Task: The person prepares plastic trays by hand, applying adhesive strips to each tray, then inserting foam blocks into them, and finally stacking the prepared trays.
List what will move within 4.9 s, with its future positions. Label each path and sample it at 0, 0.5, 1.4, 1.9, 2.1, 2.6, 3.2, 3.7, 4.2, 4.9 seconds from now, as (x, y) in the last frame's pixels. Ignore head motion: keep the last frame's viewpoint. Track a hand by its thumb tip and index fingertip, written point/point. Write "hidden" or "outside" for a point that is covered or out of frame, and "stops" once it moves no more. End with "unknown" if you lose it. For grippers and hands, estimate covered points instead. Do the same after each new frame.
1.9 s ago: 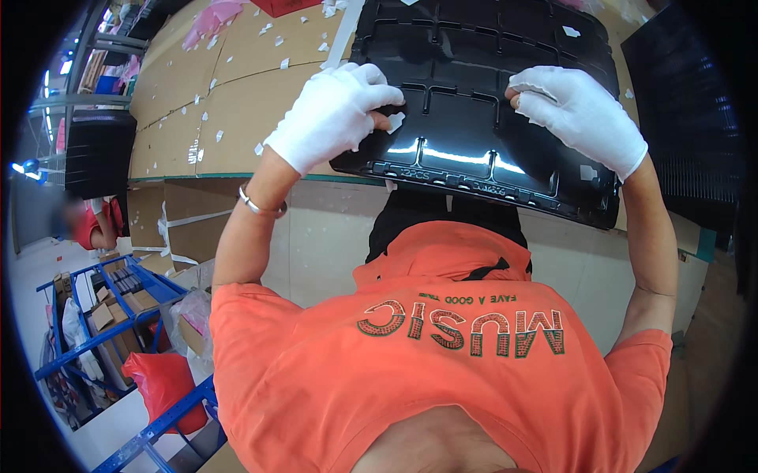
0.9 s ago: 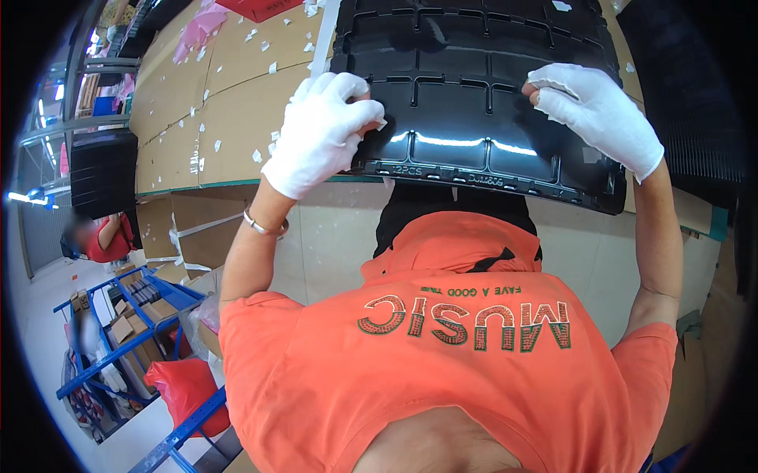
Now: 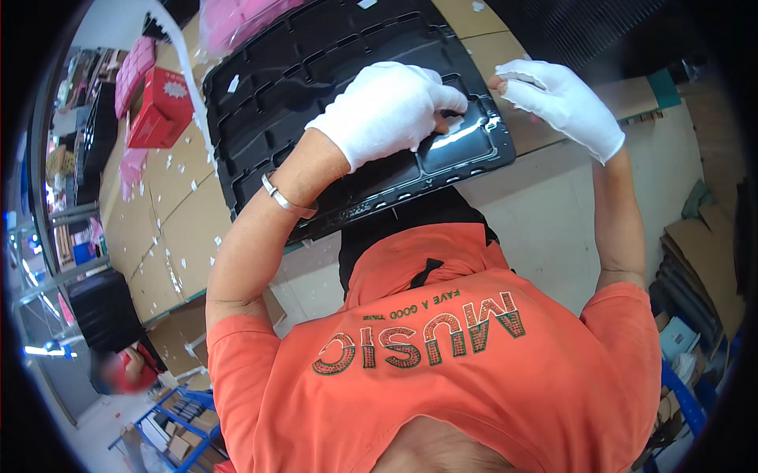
small white backing paper: (455, 122) (449, 124) (358, 68) hidden hidden hidden hidden hidden hidden hidden
small white backing paper: (367, 4) (367, 4) (367, 4) hidden hidden hidden (357, 7) outside (373, 11) (370, 5)
left hand: (439, 125)/(454, 106) (430, 122)/(445, 108) (350, 64)/(351, 61) (370, 5)/outside (362, 13)/(366, 7) (364, 7)/outside (343, 12)/(353, 1) outside (367, 10)/(358, 8) (285, 28)/(298, 27)
right hand: (505, 85)/(494, 84) (504, 82)/(495, 84) (505, 78)/(504, 89) (503, 76)/(506, 94) (504, 74)/(506, 94) (503, 75)/(506, 96) (508, 75)/(507, 93) (507, 76)/(504, 89) (503, 75)/(502, 91) outside

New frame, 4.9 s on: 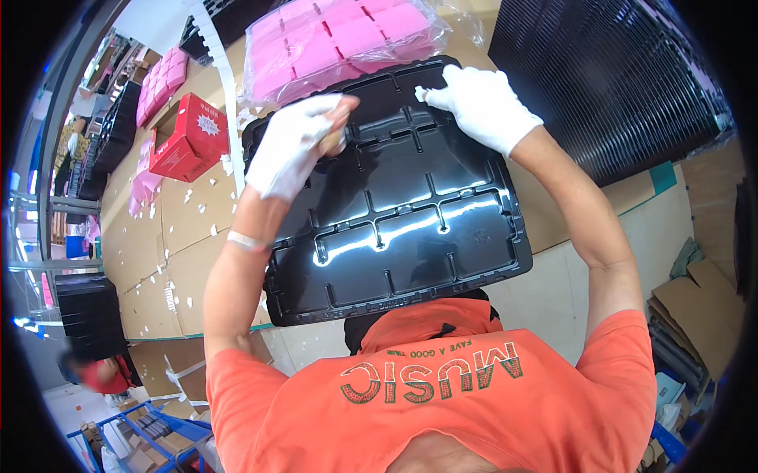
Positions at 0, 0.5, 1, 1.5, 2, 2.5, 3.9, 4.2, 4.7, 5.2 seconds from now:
small white backing paper: (420, 93) (428, 92) (428, 92) (428, 94) (459, 73) (456, 93) hidden hidden hidden hidden
small white backing paper: (276, 144) (276, 144) (276, 144) (276, 144) (276, 144) (285, 140) hidden (150, 115) hidden hidden
left hand: (345, 108)/(353, 104) (230, 233)/(241, 219) (227, 260)/(234, 242) (224, 261)/(232, 246) (234, 233)/(242, 225) (270, 132)/(287, 127) (186, 136)/(183, 132) (150, 115)/(151, 112) (140, 133)/(136, 133) (227, 105)/(223, 96)
right hand: (449, 93)/(429, 88) (439, 79)/(431, 79) (437, 78)/(433, 75) (436, 80)/(439, 81) (468, 66)/(470, 66) (470, 86)/(469, 81) (398, 71)/(392, 66) (164, 103)/(160, 100) (277, 55)/(272, 46) (430, 138)/(430, 121)

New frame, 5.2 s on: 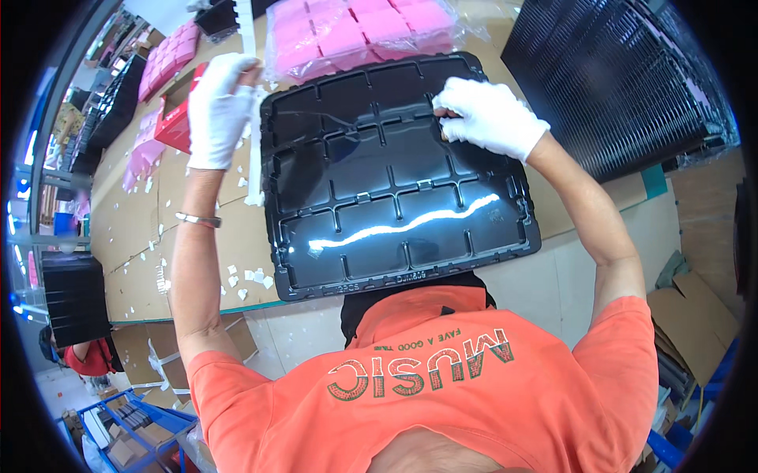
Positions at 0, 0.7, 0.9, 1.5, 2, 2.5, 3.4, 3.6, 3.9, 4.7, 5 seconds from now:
pink slotted foam sheet: (358, 26) (358, 26) (358, 26) (355, 16) (356, 14) (357, 24) (386, 152) (386, 155) (389, 159) (390, 167) (390, 172)
left hand: (256, 72)/(253, 63) (320, 75)/(326, 66) (297, 59)/(308, 50) (309, 73)/(306, 53) (319, 69)/(297, 44) (274, 78)/(279, 68) (282, 253)/(286, 244) (282, 260)/(288, 252) (288, 264)/(292, 255) (289, 271)/(295, 262) (298, 276)/(297, 268)
right hand: (448, 127)/(449, 112) (203, 224)/(174, 224) (335, 64)/(327, 58) (446, 27)/(437, 18) outside (470, 9)/outside (527, 196)/(508, 178) (524, 208)/(505, 190) (525, 217)/(506, 200) (524, 226)/(506, 208) (522, 231)/(505, 215)

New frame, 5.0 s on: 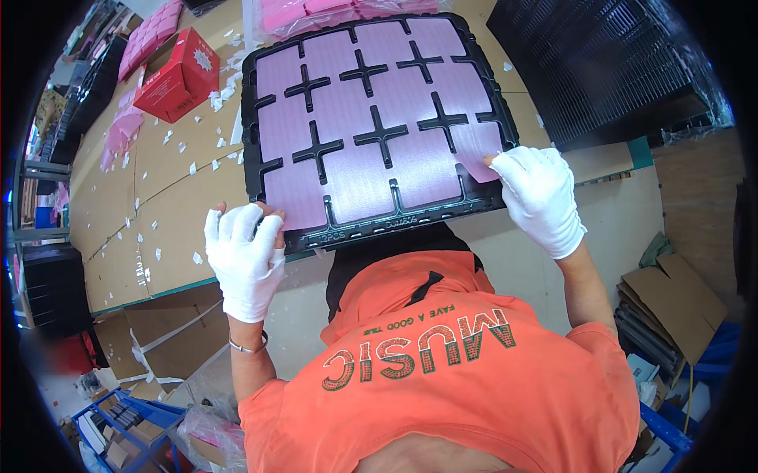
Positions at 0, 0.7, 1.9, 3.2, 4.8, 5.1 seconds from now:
black plastic tray: (380, 125) (380, 125) (371, 130) (512, 59) (647, 19) (642, 13)
pink slotted foam sheet: (377, 114) (369, 125) (367, 123) (505, 46) (655, 21) (648, 15)
left hand: (278, 231)/(277, 220) (325, 263)/(289, 215) (281, 102)/(280, 98) (239, 135)/(253, 113) outside outside
right hand: (513, 179)/(496, 159) (508, 180)/(487, 171) (463, 40)/(439, 39) (673, 59)/(659, 40) (699, 86)/(697, 82) (699, 86)/(700, 88)

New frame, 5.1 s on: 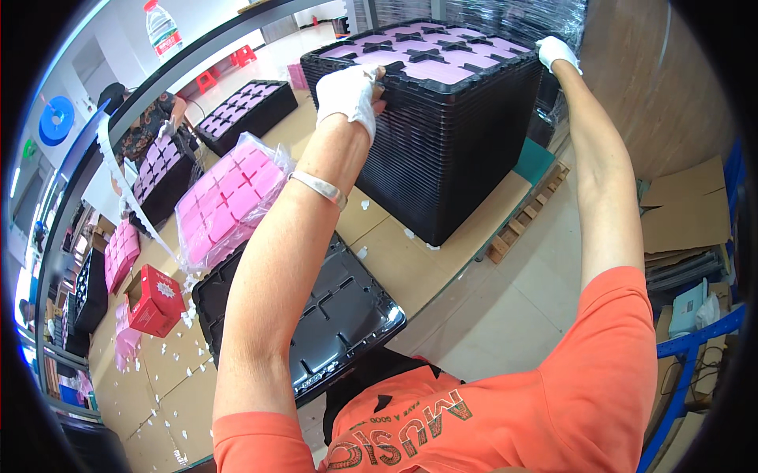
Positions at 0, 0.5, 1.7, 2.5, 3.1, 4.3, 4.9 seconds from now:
black plastic tray: (424, 53) (375, 72) stops
pink slotted foam sheet: (424, 51) (371, 72) stops
long white strip of adhesive tabs: hidden (168, 236) (168, 309) (169, 316) (168, 304) (164, 312) (174, 304)
small white adhesive tab: hidden hidden hidden hidden hidden (255, 219) (292, 240)
left hand: (375, 65)/(379, 72) (165, 236)/(144, 222) (145, 269)/(165, 269) (142, 266)/(150, 264) (144, 268)/(157, 266) (140, 265)/(149, 263) (143, 257)/(160, 258)
right hand: (538, 42)/(542, 41) (589, 124)/(584, 98) (148, 260)/(158, 266) (215, 280)/(222, 275) (219, 274)/(218, 262) (265, 209)/(273, 206) (260, 212)/(263, 205)

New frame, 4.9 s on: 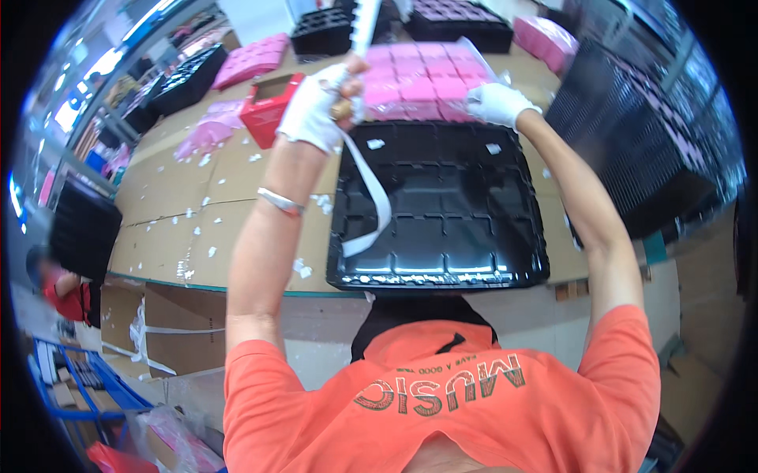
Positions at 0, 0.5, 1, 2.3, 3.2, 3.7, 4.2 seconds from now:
long white strip of adhesive tabs: (347, 118) (347, 106) (333, 127) (308, 82) (255, 123) (319, 106) (319, 106)
small white adhesive tab: hidden hidden (385, 70) (365, 244) stops
small white adhesive tab: hidden hidden hidden hidden (402, 51) (513, 243) (514, 247)
left hand: (352, 53)/(364, 68) (352, 51)/(375, 62) (337, 46)/(342, 61) (309, 37)/(332, 54) (270, 51)/(266, 48) (325, 151)/(325, 134) (340, 258)/(363, 240)
right hand: (465, 107)/(466, 104) (369, 27)/(353, 38) (392, 72)/(395, 81) (328, 20)/(319, 29) (411, 54)/(415, 64) (521, 236)/(532, 235) (542, 254)/(519, 238)

